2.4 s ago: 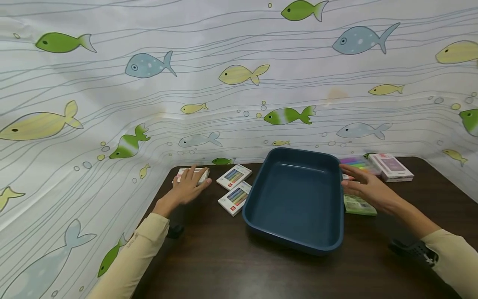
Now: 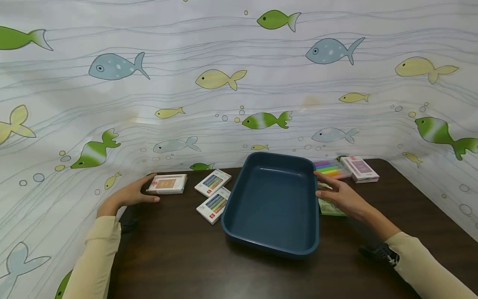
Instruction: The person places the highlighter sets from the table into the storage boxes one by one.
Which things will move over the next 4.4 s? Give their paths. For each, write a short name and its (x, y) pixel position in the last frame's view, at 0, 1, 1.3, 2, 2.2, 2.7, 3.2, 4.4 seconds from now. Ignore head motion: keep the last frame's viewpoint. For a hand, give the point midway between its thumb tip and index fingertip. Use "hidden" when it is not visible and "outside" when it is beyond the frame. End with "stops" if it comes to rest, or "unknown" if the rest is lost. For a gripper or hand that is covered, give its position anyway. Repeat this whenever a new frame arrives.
white and peach highlighter box: (167, 184) (167, 185) (168, 184) (170, 184) (172, 183) (177, 181) (180, 183) (185, 176)
left hand: (150, 187) (158, 185) (158, 185) (157, 184) (158, 182) (158, 177) (160, 175) (164, 166)

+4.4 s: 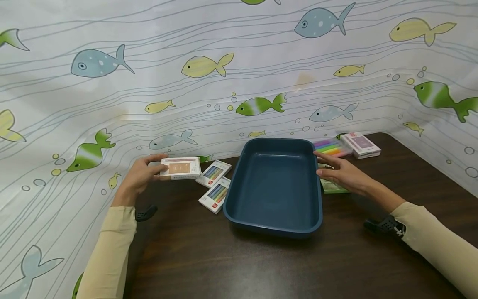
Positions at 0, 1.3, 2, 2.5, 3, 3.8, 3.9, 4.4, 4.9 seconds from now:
white and peach highlighter box: (180, 168) (202, 169) (224, 175) (247, 175) (259, 181) (272, 187) (275, 190) (277, 204) (277, 204)
left hand: (162, 162) (186, 161) (207, 164) (231, 164) (245, 170) (261, 174) (262, 174) (254, 161) (243, 160)

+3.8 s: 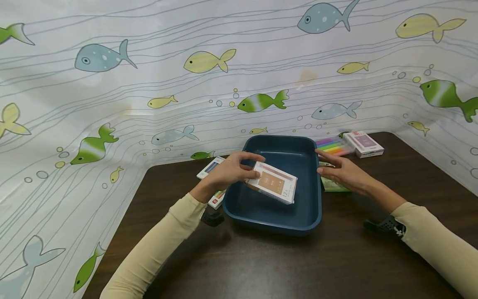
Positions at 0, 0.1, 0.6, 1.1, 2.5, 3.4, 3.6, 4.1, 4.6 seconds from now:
white and peach highlighter box: (272, 183) (275, 186) (276, 200) stops
white box of multicolored highlighters: (211, 168) (211, 168) (211, 168) (211, 168) (211, 168) (211, 168) (211, 168) (221, 170) (222, 171)
left hand: (260, 169) (261, 169) (252, 156) (243, 155) (209, 161) (204, 168) (204, 171) (208, 174) (209, 174)

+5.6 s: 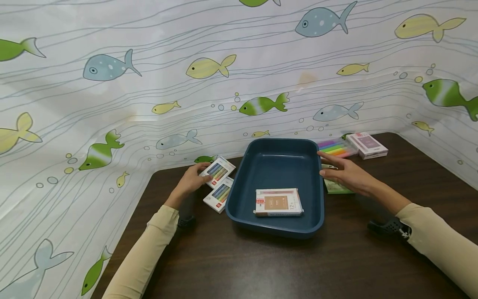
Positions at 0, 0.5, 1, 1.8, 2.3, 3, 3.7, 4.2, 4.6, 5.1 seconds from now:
white box of multicolored highlighters: (217, 171) (218, 171) (216, 169) (218, 165) (218, 163) (220, 162) (221, 162) (225, 162) (231, 163) (238, 165)
left hand: (206, 170) (204, 167) (202, 166) (203, 162) (203, 160) (204, 160) (204, 159) (209, 159) (214, 158) (219, 160)

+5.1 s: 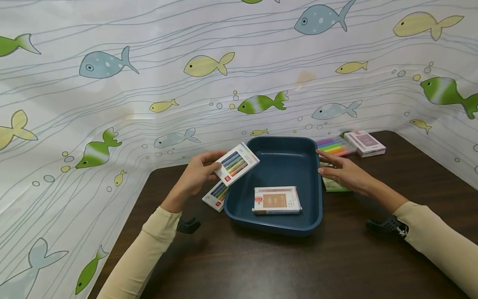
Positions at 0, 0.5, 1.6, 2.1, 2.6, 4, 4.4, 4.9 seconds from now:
white box of multicolored highlighters: (237, 164) (246, 169) (261, 193) stops
left hand: (218, 158) (228, 165) (230, 165) (228, 165) (228, 165) (207, 176) (205, 184) (208, 193)

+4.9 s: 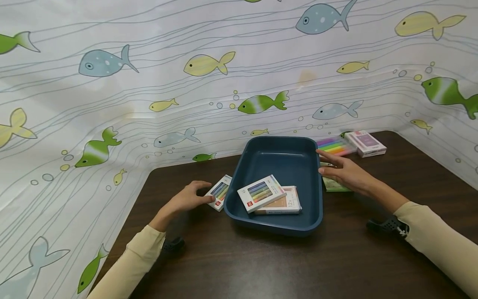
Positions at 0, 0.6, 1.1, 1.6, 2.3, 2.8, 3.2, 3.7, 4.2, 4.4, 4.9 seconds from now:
white box of multicolored highlighters: (220, 192) (219, 191) (220, 188) (218, 188) (218, 189) (216, 188) (216, 187) (214, 181) (216, 167) (217, 166) (219, 159)
left hand: (208, 193) (214, 195) (213, 193) (210, 185) (209, 185) (206, 184) (205, 184) (201, 176) (203, 163) (204, 161) (205, 154)

